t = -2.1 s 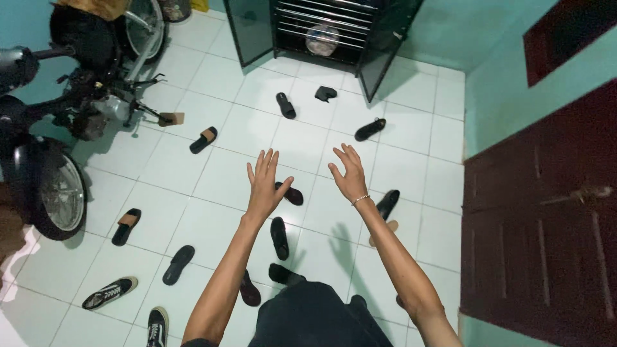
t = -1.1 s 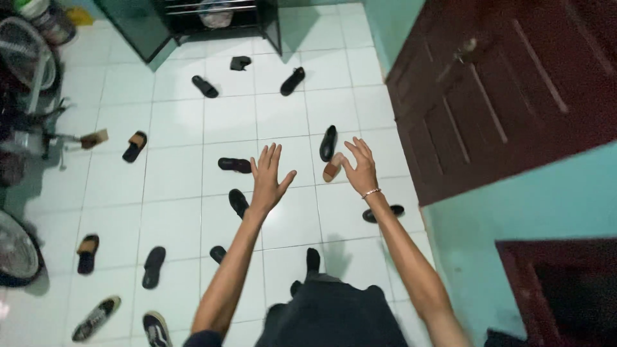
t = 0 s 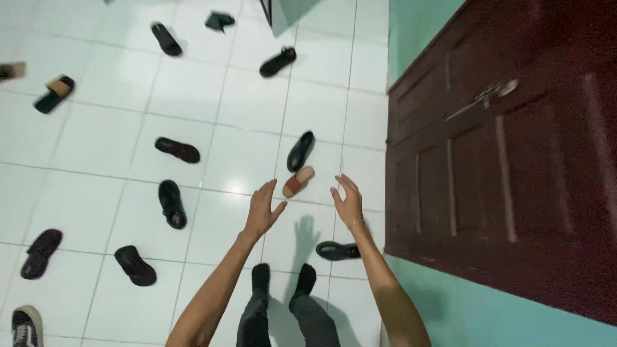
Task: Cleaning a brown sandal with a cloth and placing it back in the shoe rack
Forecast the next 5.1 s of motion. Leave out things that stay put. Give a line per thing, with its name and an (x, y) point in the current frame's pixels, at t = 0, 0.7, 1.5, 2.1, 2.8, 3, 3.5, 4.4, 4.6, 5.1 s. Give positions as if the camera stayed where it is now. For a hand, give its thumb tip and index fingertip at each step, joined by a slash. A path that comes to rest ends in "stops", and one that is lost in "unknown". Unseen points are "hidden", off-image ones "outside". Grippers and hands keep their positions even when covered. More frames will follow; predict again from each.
brown wedge sandal: (298, 181) (298, 181) (298, 181) (283, 198) (284, 187) (279, 192) (279, 256) outside outside (79, 271)
left hand: (285, 205)/(274, 180) (283, 205)/(282, 189) (281, 214)/(274, 196) (280, 217)/(275, 200) (277, 195)/(268, 184) (271, 196)/(261, 182) (258, 223)/(241, 196) (254, 261)/(232, 225) (242, 264)/(222, 241) (153, 214)/(115, 181)
right hand: (333, 189)/(336, 177) (314, 184)/(315, 177) (308, 188)/(305, 178) (307, 191)/(305, 181) (318, 191)/(322, 182) (319, 190)/(324, 179) (327, 203)/(335, 185) (328, 232)/(337, 204) (321, 236)/(331, 209) (244, 181)/(250, 151)

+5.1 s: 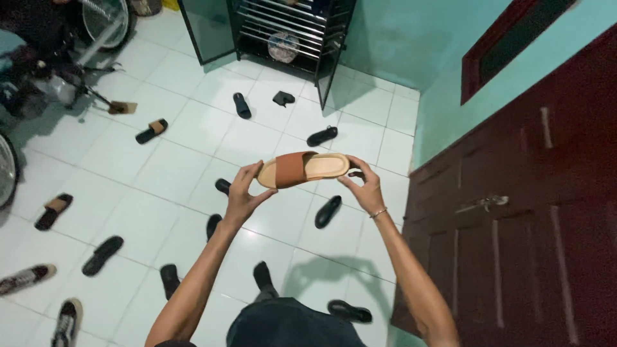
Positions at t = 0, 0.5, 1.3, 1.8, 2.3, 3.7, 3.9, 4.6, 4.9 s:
brown wedge sandal: (303, 170) (279, 125) (272, 56) (268, 4) outside (266, 31) (265, 35) (262, 51) (261, 53)
left hand: (273, 191)/(261, 160) (252, 133)/(241, 120) (252, 61)/(238, 53) (247, 8)/(237, 2) outside (256, 33)/(250, 27) (255, 41)/(250, 31) (254, 60)/(255, 44) (253, 62)/(254, 46)
right hand: (339, 179)/(348, 157) (311, 134)/(317, 125) (300, 66)/(306, 59) (294, 11)/(302, 8) outside (282, 38)/(286, 34) (281, 42)/(285, 35) (283, 96)/(287, 92) (285, 93)/(287, 92)

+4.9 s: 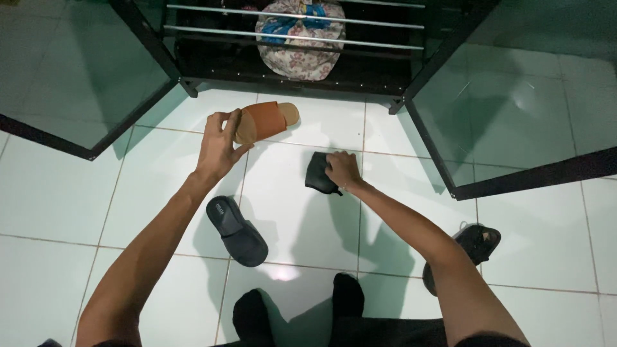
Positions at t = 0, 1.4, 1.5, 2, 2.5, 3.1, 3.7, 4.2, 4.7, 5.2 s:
brown wedge sandal: (265, 121) (278, 154) (279, 157) (279, 150) (273, 143) (277, 145) (256, 103) (261, 98) (263, 93) (261, 70)
dark grey cloth: (322, 173) (266, 125) (254, 134) (285, 125) (294, 117) (263, 121) (280, 89) (286, 91) (324, 74) (276, 83)
left hand: (248, 148)/(238, 108) (240, 159)/(262, 138) (238, 161)/(262, 143) (232, 161)/(258, 142) (231, 159)/(243, 133) (244, 159)/(252, 129) (242, 140)/(215, 97) (247, 136)/(222, 93) (251, 132)/(225, 94) (255, 107)/(228, 90)
right hand: (328, 168)/(331, 165) (291, 132)/(274, 124) (277, 136)/(261, 132) (305, 129)/(287, 118) (311, 121)/(295, 112) (283, 120)/(263, 113) (297, 102)/(283, 90) (297, 99)/(284, 83) (326, 82)/(323, 64) (284, 102)/(277, 79)

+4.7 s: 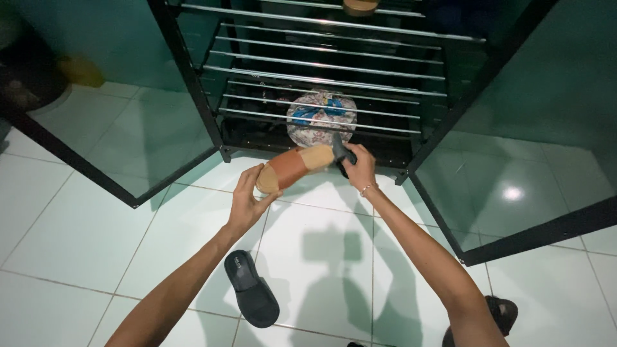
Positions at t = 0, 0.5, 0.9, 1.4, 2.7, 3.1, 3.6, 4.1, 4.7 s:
brown wedge sandal: (294, 166) (294, 149) (300, 163) (307, 148) (301, 195) (299, 194) (281, 172) (287, 172) (288, 181)
dark grey cloth: (342, 154) (306, 159) (343, 143) (293, 163) (294, 173) (296, 181) (294, 177) (313, 169) (306, 174)
left hand: (281, 196)/(265, 165) (286, 176)/(265, 162) (281, 187)/(270, 173) (289, 176)/(272, 172) (271, 206)/(288, 184) (290, 210)/(283, 172) (278, 188)/(258, 161) (280, 197)/(263, 172) (279, 211)/(265, 177)
right hand: (343, 160)/(341, 147) (309, 173)/(306, 155) (346, 148)/(347, 133) (305, 174)/(298, 156) (307, 177)/(291, 170) (307, 181)/(289, 172) (312, 183)/(297, 176) (310, 171)/(311, 157) (303, 186)/(304, 170)

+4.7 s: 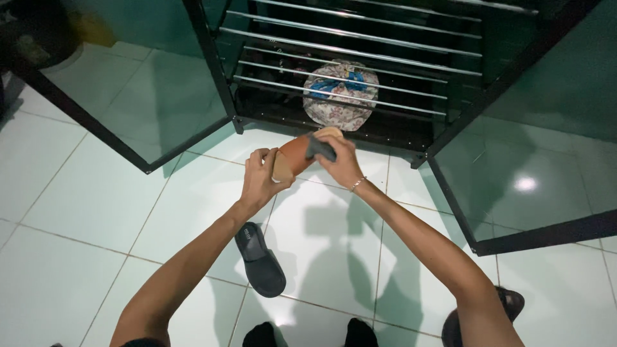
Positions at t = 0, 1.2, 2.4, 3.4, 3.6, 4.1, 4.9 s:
brown wedge sandal: (301, 154) (307, 141) (301, 168) (300, 165) (299, 176) (302, 168) (300, 125)
dark grey cloth: (320, 148) (284, 158) (316, 153) (319, 150) (290, 155) (320, 150) (323, 134)
left hand: (290, 184)/(277, 149) (289, 179)/(280, 140) (265, 184)/(283, 165) (273, 180)/(282, 153) (267, 182)/(285, 160) (274, 181)/(283, 156) (304, 162)/(276, 137)
right hand: (316, 160)/(318, 144) (296, 169)/(289, 154) (334, 159)/(314, 150) (330, 156)/(318, 142) (311, 159)/(290, 152) (336, 156)/(319, 147) (323, 136)/(330, 116)

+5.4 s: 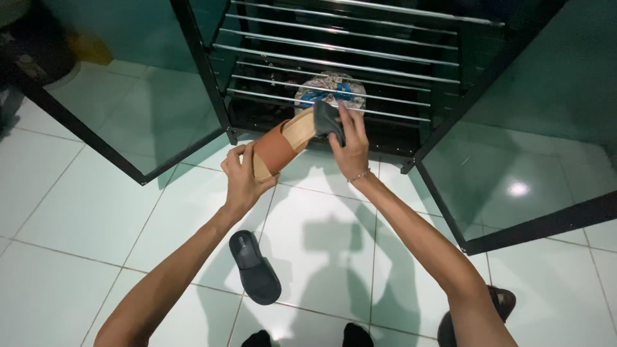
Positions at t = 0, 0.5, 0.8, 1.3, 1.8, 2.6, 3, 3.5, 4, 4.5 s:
brown wedge sandal: (283, 144) (290, 159) (289, 158) (289, 161) (287, 158) (290, 161) (301, 183) (299, 179) (289, 164) (279, 160)
dark grey cloth: (328, 121) (310, 150) (312, 148) (313, 155) (308, 155) (322, 139) (285, 161) (304, 159) (314, 141) (304, 149)
left hand: (278, 179)/(253, 143) (276, 189)/(263, 148) (273, 187)/(263, 147) (275, 193)/(264, 151) (274, 190)/(262, 150) (271, 192)/(262, 152) (277, 197)/(286, 168) (274, 190)/(281, 166) (265, 188)/(263, 155) (262, 190)/(251, 149)
right hand: (335, 133)/(339, 105) (310, 156)/(301, 146) (315, 147)/(314, 135) (324, 160)/(307, 152) (320, 178)/(303, 158) (339, 150)/(335, 139) (305, 165)/(290, 152) (321, 166)/(305, 150) (334, 155)/(319, 137) (321, 160)/(304, 156)

